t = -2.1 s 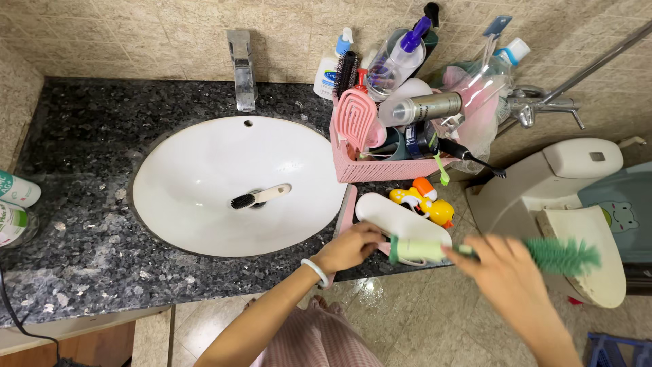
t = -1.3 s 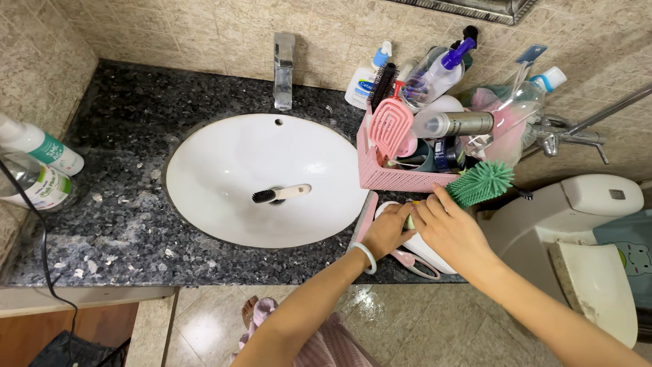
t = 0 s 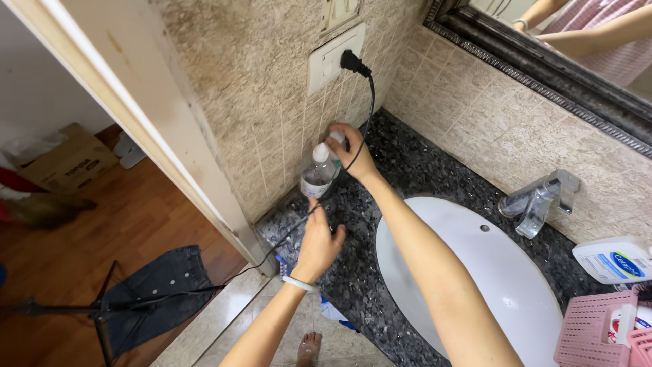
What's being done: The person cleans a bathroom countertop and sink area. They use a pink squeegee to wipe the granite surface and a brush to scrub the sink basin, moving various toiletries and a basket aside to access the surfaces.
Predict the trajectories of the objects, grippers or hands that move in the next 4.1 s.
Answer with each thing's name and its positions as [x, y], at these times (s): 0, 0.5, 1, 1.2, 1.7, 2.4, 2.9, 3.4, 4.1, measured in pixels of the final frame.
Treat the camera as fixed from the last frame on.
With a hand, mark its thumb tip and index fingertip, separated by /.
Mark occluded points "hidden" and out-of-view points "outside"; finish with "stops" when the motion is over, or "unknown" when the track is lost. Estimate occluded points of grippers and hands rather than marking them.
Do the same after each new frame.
pink squeegee: outside outside outside outside outside outside outside outside [451, 243]
clear pump bottle with green and white label: [318, 174] [318, 167] [316, 163] [325, 172] [451, 329] outside outside stops
white bottle with teal label: [336, 146] [337, 143] [343, 143] [361, 162] [513, 359] outside stops
left hand: [344, 227]/[311, 196] [338, 181]/[298, 161] [336, 181]/[301, 161] [346, 187]/[311, 167] [459, 363]/[442, 303] outside/[459, 357] outside/[464, 360] [442, 298]/[444, 295] [421, 231]/[429, 251]
right hand: [329, 140]/[332, 125] [337, 152]/[338, 122] [335, 165]/[344, 123] [352, 177]/[367, 137] outside/[541, 348] outside outside outside [454, 261]/[456, 252]

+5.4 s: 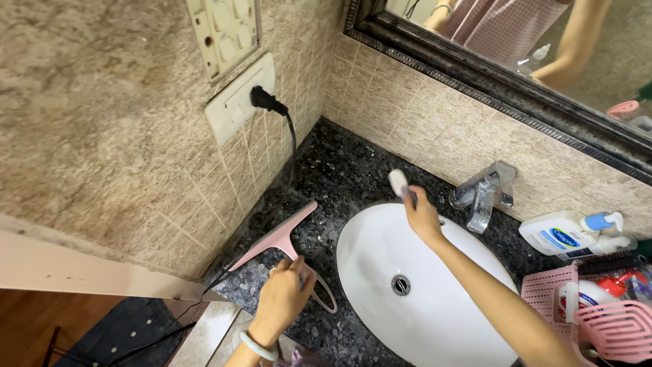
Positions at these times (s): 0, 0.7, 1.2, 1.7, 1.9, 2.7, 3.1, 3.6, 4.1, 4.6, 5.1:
small white scrub brush with black bristles: [405, 192] [365, 168] [323, 136] [493, 208] [542, 206] [386, 171] [462, 246] [502, 204] [498, 221] [414, 239] [433, 200]
left hand: [312, 275]/[299, 256] [308, 259]/[290, 228] [303, 264]/[284, 229] [298, 260]/[279, 226] [298, 263]/[280, 228] [301, 261]/[283, 226] [301, 260]/[281, 226] [303, 262]/[284, 227] [430, 335]/[437, 289] [359, 258]/[361, 238] [306, 240]/[299, 208]
right hand: [404, 193]/[411, 186] [362, 171]/[368, 173] [318, 142]/[323, 141] [481, 203]/[471, 213] [534, 205]/[522, 212] [377, 171]/[374, 166] [447, 242]/[448, 238] [491, 216]/[502, 200] [487, 232]/[500, 223] [410, 249]/[420, 243] [426, 201]/[431, 199]

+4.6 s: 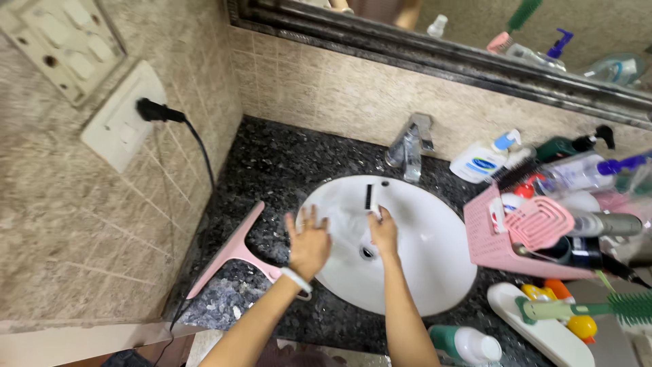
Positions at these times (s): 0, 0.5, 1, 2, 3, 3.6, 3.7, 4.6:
pink squeegee: [239, 252] [246, 246] [235, 250] [220, 256] [234, 239] [247, 233] [244, 233] [234, 261]
small white scrub brush with black bristles: [373, 204] [380, 163] [348, 150] [259, 124] [330, 131] [377, 148] [389, 153] [288, 149]
left hand: [327, 237]/[324, 218] [273, 237]/[257, 208] [257, 227]/[251, 219] [267, 245]/[254, 215] [268, 236]/[259, 223] [269, 233]/[259, 220] [267, 231]/[257, 221] [252, 256]/[243, 237]
right hand: [372, 214]/[380, 205] [374, 166]/[378, 164] [335, 157]/[339, 162] [258, 127]/[260, 121] [342, 149]/[332, 131] [383, 169]/[377, 149] [386, 168]/[389, 153] [285, 152]/[293, 160]

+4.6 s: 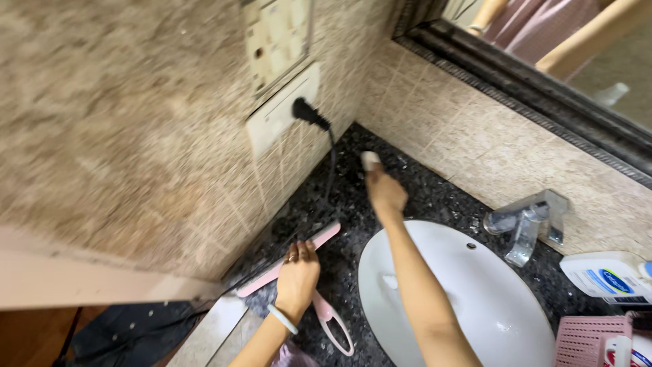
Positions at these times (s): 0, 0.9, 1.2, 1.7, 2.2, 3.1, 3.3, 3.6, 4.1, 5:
pink squeegee: [302, 273] [262, 286] [250, 300] [242, 305] [264, 318] outside outside outside outside [279, 313]
small white scrub brush with black bristles: [374, 168] [303, 216] [308, 247] [277, 301] [284, 320] [292, 349] [361, 300] outside [290, 334] [358, 250]
left hand: [305, 260]/[304, 239] [259, 272]/[259, 245] [255, 277]/[255, 261] [253, 278]/[253, 266] [269, 296]/[270, 279] outside/[255, 349] outside/[251, 356] outside/[274, 358] outside/[261, 360] [285, 306]/[287, 272]
right hand: [371, 170]/[374, 180] [308, 230]/[316, 234] [312, 260]/[318, 264] [278, 315]/[288, 320] [286, 339]/[287, 316] outside/[302, 356] [351, 307]/[358, 300] outside [291, 362]/[297, 359] [356, 258]/[360, 267]

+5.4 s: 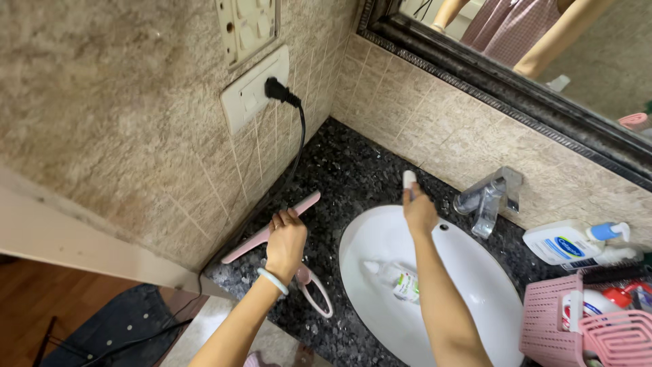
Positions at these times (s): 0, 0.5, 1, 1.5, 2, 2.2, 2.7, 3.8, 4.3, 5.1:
pink squeegee: [285, 245] [270, 247] [269, 245] [264, 237] stops
small white scrub brush with black bristles: [411, 186] [418, 181] [360, 195] [427, 273] [426, 267] [423, 278] [387, 286] [330, 266] [343, 269] [372, 280]
left hand: [290, 231]/[284, 210] [278, 228]/[274, 215] [286, 228]/[283, 204] [497, 195]/[499, 202] [452, 236]/[448, 247] [443, 243]/[434, 258] [399, 244]/[393, 255] [345, 236]/[326, 228] [359, 242]/[344, 234] [388, 258]/[370, 245]
right hand: [401, 188]/[405, 190] [415, 180]/[413, 194] [357, 205]/[363, 200] [439, 274]/[435, 266] [440, 267]/[438, 258] [437, 265]/[428, 262] [436, 200]/[419, 194] [420, 233]/[410, 229] [451, 238]/[441, 232] [507, 217]/[503, 214]

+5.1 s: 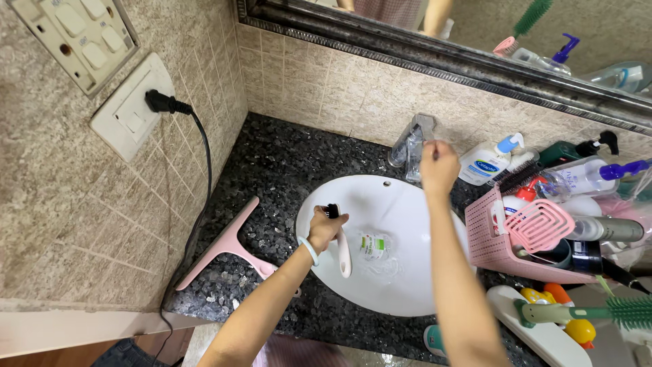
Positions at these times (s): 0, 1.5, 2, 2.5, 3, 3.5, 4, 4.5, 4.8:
pink squeegee: [230, 245] [227, 247] [229, 248] [236, 241] [257, 140] [298, 153] [330, 178] [251, 137] [297, 153]
small white scrub brush with black bristles: [340, 241] [367, 261] stops
clear pump bottle with green and white label: [371, 245] [448, 194] [447, 170] stops
left hand: [347, 215]/[329, 211] [300, 283]/[304, 264] [271, 295]/[288, 277] [231, 277]/[234, 261] [225, 279]/[225, 262] [283, 245]/[287, 231] [281, 250]/[286, 237] [245, 257]/[246, 244] [263, 245]/[264, 232]
right hand: [429, 145]/[426, 144] [432, 197]/[471, 193] [434, 194]/[453, 199] [258, 284]/[249, 238] [275, 148]/[262, 133] [315, 169]/[311, 157] [353, 188]/[343, 173] [269, 147]/[263, 133] [314, 170]/[316, 157]

